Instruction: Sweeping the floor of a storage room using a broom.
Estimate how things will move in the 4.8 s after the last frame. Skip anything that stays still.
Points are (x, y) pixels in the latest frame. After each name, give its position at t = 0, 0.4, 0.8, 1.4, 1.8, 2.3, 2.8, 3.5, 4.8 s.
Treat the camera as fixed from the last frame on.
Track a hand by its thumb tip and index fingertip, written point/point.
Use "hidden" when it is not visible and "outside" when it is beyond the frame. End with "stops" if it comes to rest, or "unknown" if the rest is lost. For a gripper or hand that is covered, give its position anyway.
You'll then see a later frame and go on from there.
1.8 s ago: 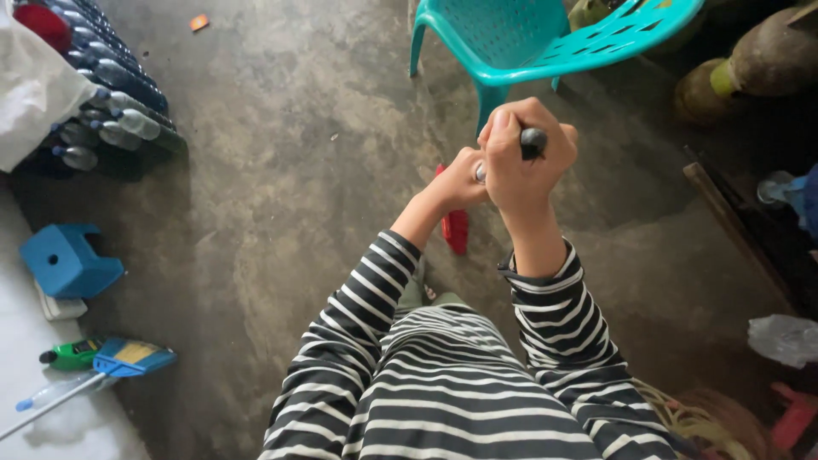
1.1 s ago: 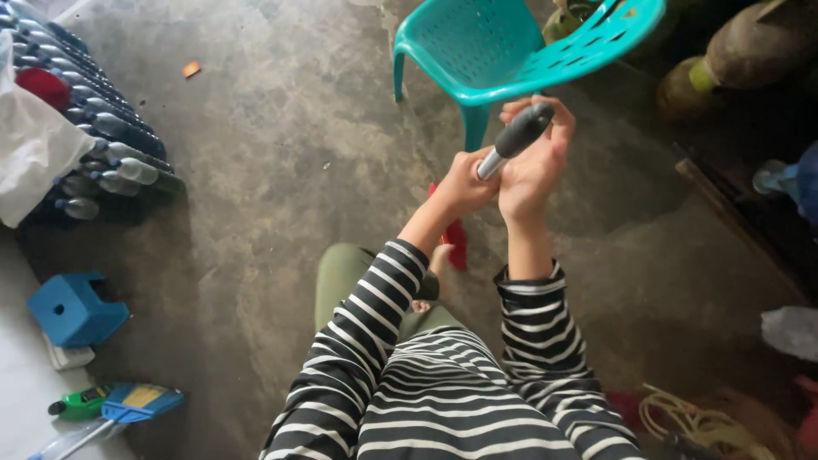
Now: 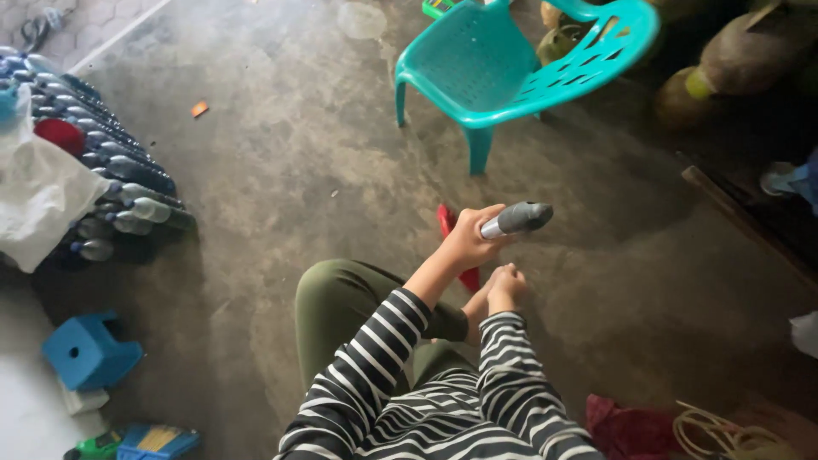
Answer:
red broom with grey handle: (483, 230) (453, 209) (416, 226) (442, 220) (423, 251) (427, 287) (292, 170) (279, 133) outside
left hand: (515, 237)/(514, 220) (483, 205)/(481, 194) (442, 225)/(435, 227) (468, 226)/(476, 217) (478, 268)/(481, 252) (476, 312)/(481, 304) (360, 205)/(353, 190) (347, 175)/(346, 170) outside
right hand: (512, 258)/(508, 266) (502, 183)/(497, 179) (362, 163)/(367, 160) (419, 235)/(424, 230) (415, 231)/(435, 211) (359, 288)/(351, 295) (332, 198)/(317, 207) (246, 64)/(236, 62) outside

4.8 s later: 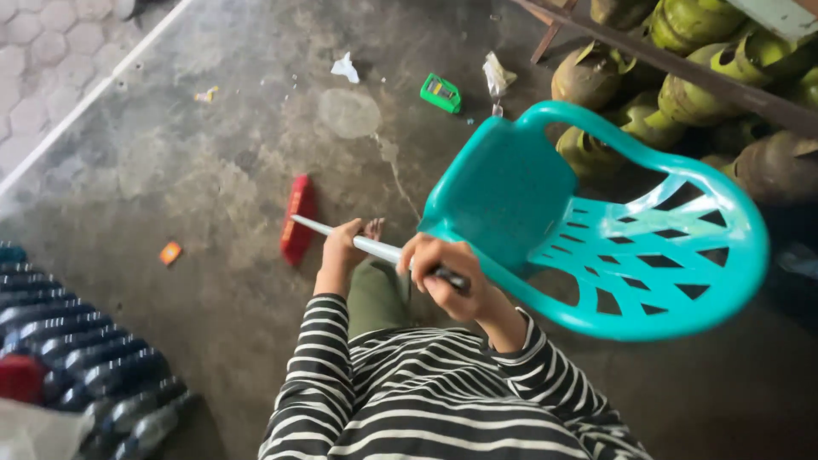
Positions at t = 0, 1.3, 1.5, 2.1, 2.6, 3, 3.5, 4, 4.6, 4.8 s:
red broom with grey handle: (351, 239) outside outside outside outside outside outside outside outside outside
green plastic bottle: (441, 93) (441, 93) (441, 93) outside outside (181, 76) stops
yellowish plastic wrapper: (497, 74) (497, 74) (497, 74) outside (302, 31) stops
small pink and white wrapper: (497, 110) (497, 110) (488, 91) outside outside (265, 87) stops
left hand: (376, 226)/(368, 236) (469, 4)/(465, 1) outside outside outside outside outside outside outside outside
right hand: (437, 278)/(432, 282) outside outside outside outside outside outside outside outside outside

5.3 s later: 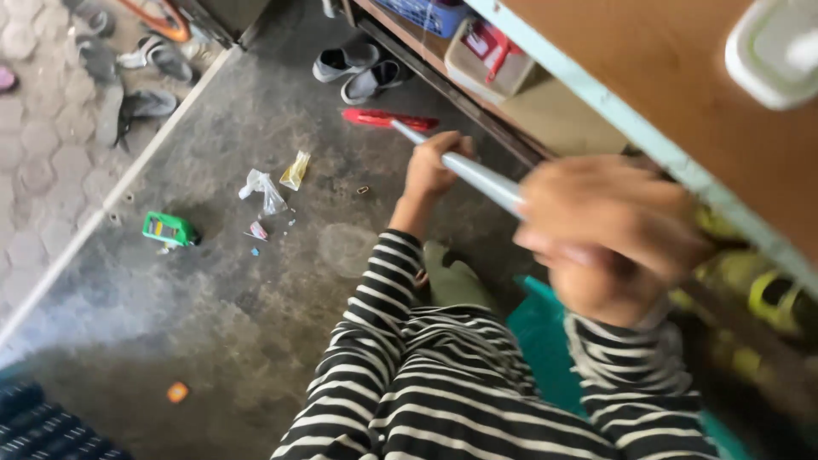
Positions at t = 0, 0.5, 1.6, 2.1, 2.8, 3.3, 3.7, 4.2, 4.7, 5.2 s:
red broom with grey handle: (437, 153) (373, 125) (290, 100) (290, 109) (335, 107) (343, 111) (340, 115) (298, 120) (295, 177) (322, 181)
yellow rubber band: (363, 190) hidden hidden hidden hidden hidden hidden (301, 51) (109, 188) (78, 251)
left hand: (469, 158)/(458, 159) (399, 137)/(389, 119) (342, 106)/(331, 95) (339, 108)/(326, 99) (354, 113)/(341, 104) (352, 114)/(344, 102) (356, 120)/(345, 110) (317, 121)/(303, 105) (313, 175)/(309, 166) (334, 184)/(330, 171)
right hand: (561, 220)/(548, 229) (398, 73)/(389, 91) outside (173, 7)/(164, 14) (373, 102)/(372, 101) (378, 115)/(377, 117) (368, 89)/(369, 92) (318, 60)/(324, 66) (175, 215)/(204, 192) (167, 254)/(166, 263)

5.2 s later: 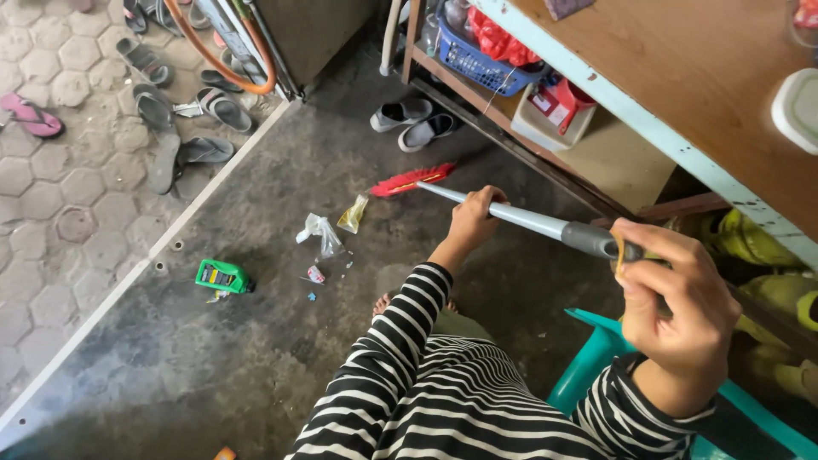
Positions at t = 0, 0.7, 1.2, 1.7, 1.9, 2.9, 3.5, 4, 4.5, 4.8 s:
red broom with grey handle: (492, 208) (546, 229) (539, 223) (540, 227) (451, 202) (435, 61) outside (236, 17) outside (306, 106)
yellowish plastic wrapper: (353, 213) (353, 213) (353, 213) (353, 213) (353, 213) (353, 213) (179, 139) (156, 176) stops
yellow rubber band: (620, 249) (603, 203) (591, 171) hidden hidden hidden hidden hidden hidden hidden
left hand: (505, 211)/(501, 199) (566, 241)/(571, 221) (555, 235)/(557, 223) (566, 242)/(574, 222) (487, 210)/(482, 208) (448, 96)/(444, 92) (396, 7)/(390, 8) (277, 47)/(270, 39) (194, 11)/(190, 26) (311, 126)/(302, 139)
right hand: (625, 256)/(638, 262) (789, 311)/(763, 313) (611, 198)/(649, 129) (754, 246)/(756, 260) (516, 180)/(507, 183) outside outside outside outside (143, 12)/(166, 27)

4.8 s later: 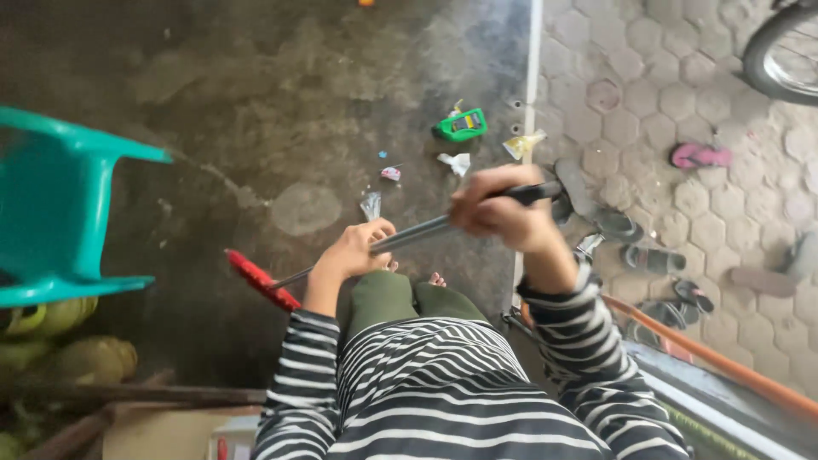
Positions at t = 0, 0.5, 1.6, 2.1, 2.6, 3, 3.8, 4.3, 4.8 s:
red broom with grey handle: (371, 250) (480, 184) (373, 40) outside outside outside outside outside outside
green plastic bottle: (461, 125) (461, 125) (461, 125) outside (612, 67) stops
yellowish plastic wrapper: (523, 146) (523, 146) hidden (612, 48) (669, 72) (696, 83) stops
crumpled white paper: (455, 162) (455, 162) (455, 162) (590, 84) hidden hidden (624, 96) stops
small pink and white wrapper: (391, 174) (416, 144) outside stops
left hand: (393, 253)/(396, 237) (490, 189)/(502, 182) (402, 81)/(416, 70) (563, 26)/(570, 9) outside outside outside outside outside
right hand: (489, 206)/(474, 212) (551, 211)/(543, 219) outside outside outside outside outside outside outside

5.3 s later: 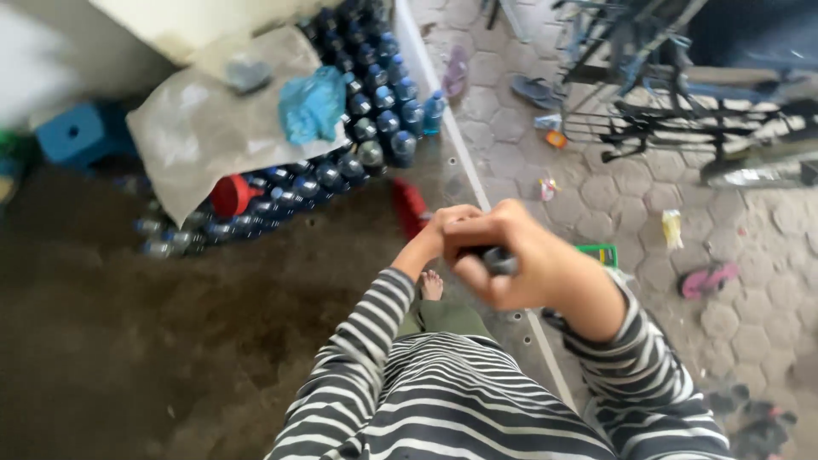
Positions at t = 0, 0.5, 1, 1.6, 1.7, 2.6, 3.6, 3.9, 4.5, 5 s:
red broom with grey handle: (450, 233) (446, 291) (389, 340) (433, 367) (415, 376) (650, 456) outside outside outside outside
left hand: (470, 229)/(478, 219) (474, 273)/(493, 264) (415, 323)/(436, 316) (478, 337)/(484, 330) (457, 337)/(465, 336) (633, 431)/(640, 402) (228, 394)/(222, 389) (156, 376)/(137, 372) outside outside
right hand: (461, 262)/(458, 265) (484, 438)/(470, 415) (419, 407)/(414, 406) outside outside outside outside outside outside outside

